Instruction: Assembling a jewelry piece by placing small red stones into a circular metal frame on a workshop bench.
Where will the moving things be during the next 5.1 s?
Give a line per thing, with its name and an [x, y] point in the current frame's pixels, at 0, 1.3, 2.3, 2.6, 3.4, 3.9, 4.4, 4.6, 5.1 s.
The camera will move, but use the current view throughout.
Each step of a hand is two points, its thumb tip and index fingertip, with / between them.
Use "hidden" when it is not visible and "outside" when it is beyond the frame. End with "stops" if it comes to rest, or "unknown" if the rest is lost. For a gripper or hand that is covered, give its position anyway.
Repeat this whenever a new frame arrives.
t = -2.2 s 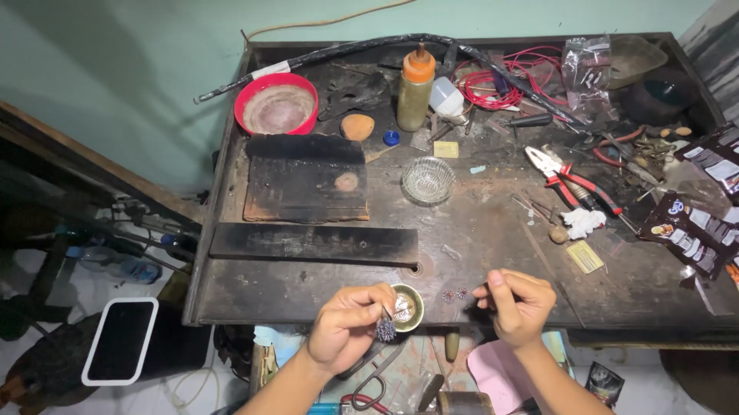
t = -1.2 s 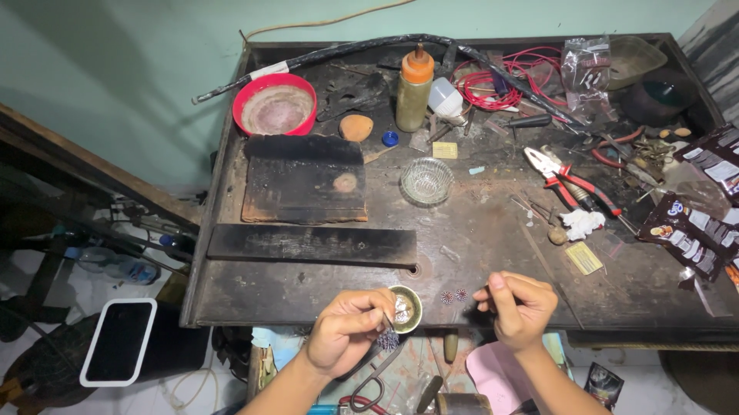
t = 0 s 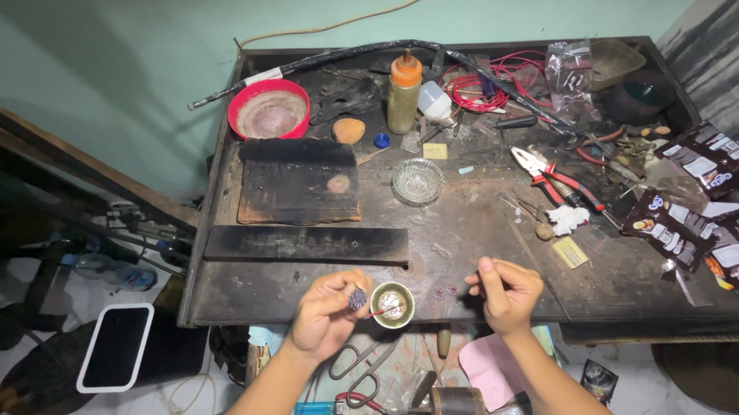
round metal jewelry piece with red stones: [357, 300] hidden hidden hidden [320, 157] [337, 149] [438, 268] [458, 290] [444, 329]
metal tweezers: hidden hidden hidden hidden [306, 162] [319, 172] [411, 279] [428, 298] [334, 280]
left hand: [354, 292]/[365, 294] [257, 119]/[251, 121] [258, 105]/[253, 116] [267, 118]/[264, 131] [298, 162]/[291, 177] [308, 183]/[312, 206] [392, 285]/[392, 297] [407, 304]/[405, 317] [328, 283]/[331, 280]
right hand: [486, 258]/[469, 283] [466, 245]/[464, 280] [470, 247]/[467, 282] [470, 250]/[466, 284] [473, 251]/[461, 278] [476, 254]/[464, 282] [451, 285]/[461, 258] [455, 299]/[458, 284] [440, 338]/[448, 324]

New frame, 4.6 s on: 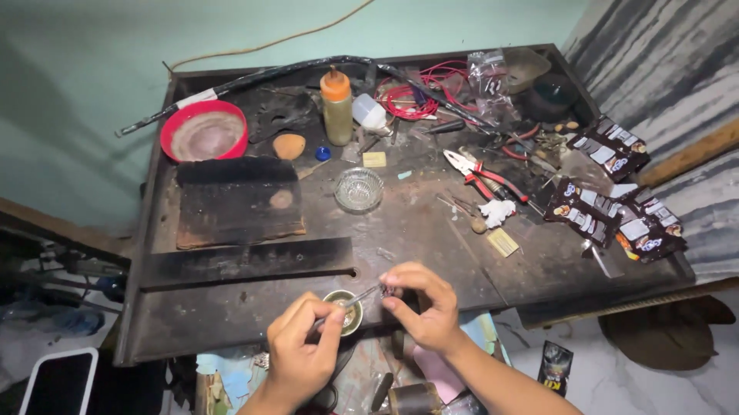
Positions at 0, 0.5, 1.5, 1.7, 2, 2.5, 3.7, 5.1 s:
round metal jewelry piece with red stones: [387, 289] [375, 328] [370, 328] [370, 327] [394, 294] [382, 306] [369, 330] [373, 330]
metal tweezers: [353, 300] [275, 295] [257, 305] stops
small green cup with red stick: [342, 312] [342, 312] [342, 312] [342, 312] [343, 314] [320, 303] [314, 302] [314, 302]
left hand: [338, 309]/[339, 322] [271, 299]/[275, 296] [358, 329]/[360, 326] [358, 329]/[360, 327] [357, 333]/[334, 287] [330, 324]/[312, 284] [357, 329]/[360, 333] [359, 332]/[360, 338]
right hand: [385, 298]/[387, 283] [372, 337]/[378, 323] [372, 336]/[374, 323] [371, 336]/[373, 324] [395, 303]/[399, 289] [383, 316]/[384, 300] [371, 336]/[372, 325] [376, 336]/[378, 327]

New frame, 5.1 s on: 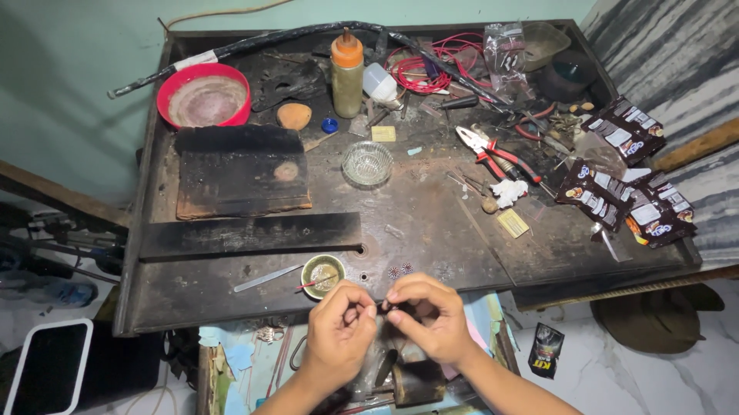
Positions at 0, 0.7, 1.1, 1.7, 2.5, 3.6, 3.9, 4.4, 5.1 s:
round metal jewelry piece with red stones: [386, 305] [385, 304] [385, 304] [385, 306] [389, 300] [387, 291] [385, 296] [385, 301] [387, 305]
left hand: [372, 308]/[372, 313] [374, 310]/[375, 315] [379, 309]/[378, 316] [378, 311]/[377, 314] [377, 307]/[378, 313] [378, 299]/[379, 292] [377, 298]/[381, 301] [377, 300]/[379, 307] [378, 306]/[379, 312]
right hand: [390, 312]/[391, 303] [387, 308]/[388, 305] [391, 307]/[388, 306] [390, 309]/[390, 308] [394, 302]/[393, 302] [394, 296]/[392, 288] [389, 302]/[388, 295] [390, 307]/[389, 298] [391, 312]/[392, 301]

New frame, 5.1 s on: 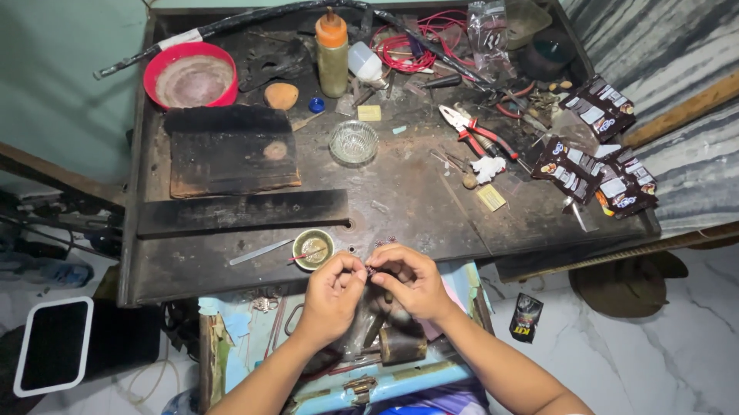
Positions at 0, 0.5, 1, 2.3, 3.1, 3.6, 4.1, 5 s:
left hand: [363, 272]/[363, 278] [364, 275]/[365, 282] [360, 276]/[359, 283] [371, 282]/[370, 288] stops

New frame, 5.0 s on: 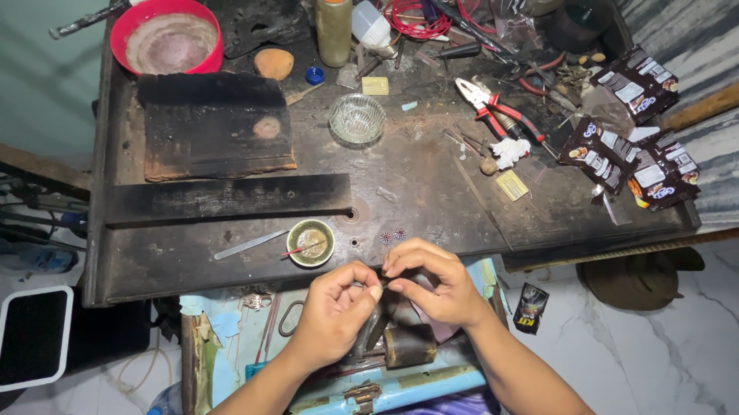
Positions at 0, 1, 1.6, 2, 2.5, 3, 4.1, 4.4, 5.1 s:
round metal jewelry piece with red stones: [385, 279] [383, 278] [381, 280] [382, 281] [388, 262] [393, 245] [379, 272] [378, 271] [395, 255]
left hand: [379, 288]/[376, 294] [378, 284]/[374, 289] [377, 286]/[373, 292] [378, 286]/[375, 293] [370, 275]/[368, 278] [364, 267]/[365, 256] [369, 275]/[369, 275] [370, 276]/[369, 275] [361, 272]/[362, 276]
right hand: [390, 284]/[391, 277] [388, 283]/[388, 278] [386, 286]/[388, 281] [387, 286]/[387, 282] [403, 252]/[402, 252] [399, 248]/[398, 240] [379, 278]/[381, 268] [380, 276]/[381, 268] [400, 259]/[403, 252]

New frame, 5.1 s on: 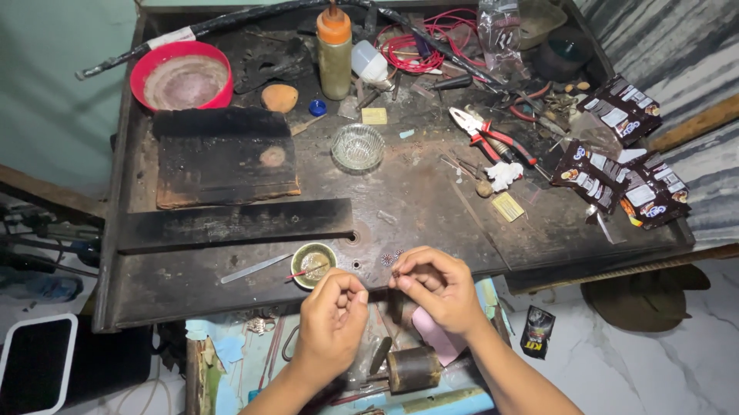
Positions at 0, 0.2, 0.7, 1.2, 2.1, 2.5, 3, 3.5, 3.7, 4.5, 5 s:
round metal jewelry piece with red stones: [396, 277] [400, 267] [421, 224] [397, 188] hidden hidden [377, 292] [376, 294] [390, 272] [382, 269] [380, 282]
left hand: [363, 294]/[364, 298] [358, 287]/[360, 292] [368, 295]/[369, 300] [366, 293]/[365, 296] [374, 293]/[374, 290] [371, 291]/[371, 297] [371, 296]/[370, 302] [370, 296]/[368, 302] [366, 292]/[368, 299] [360, 281]/[360, 274] [371, 292]/[371, 283]
right hand: [401, 281]/[403, 274] [403, 271]/[398, 267] [415, 230]/[422, 218] [398, 191]/[400, 189] [377, 283]/[383, 277] [381, 284]/[378, 283] [379, 290]/[380, 291] [379, 292]/[382, 293] [394, 279]/[388, 267] [389, 275]/[387, 271] [379, 290]/[375, 273]

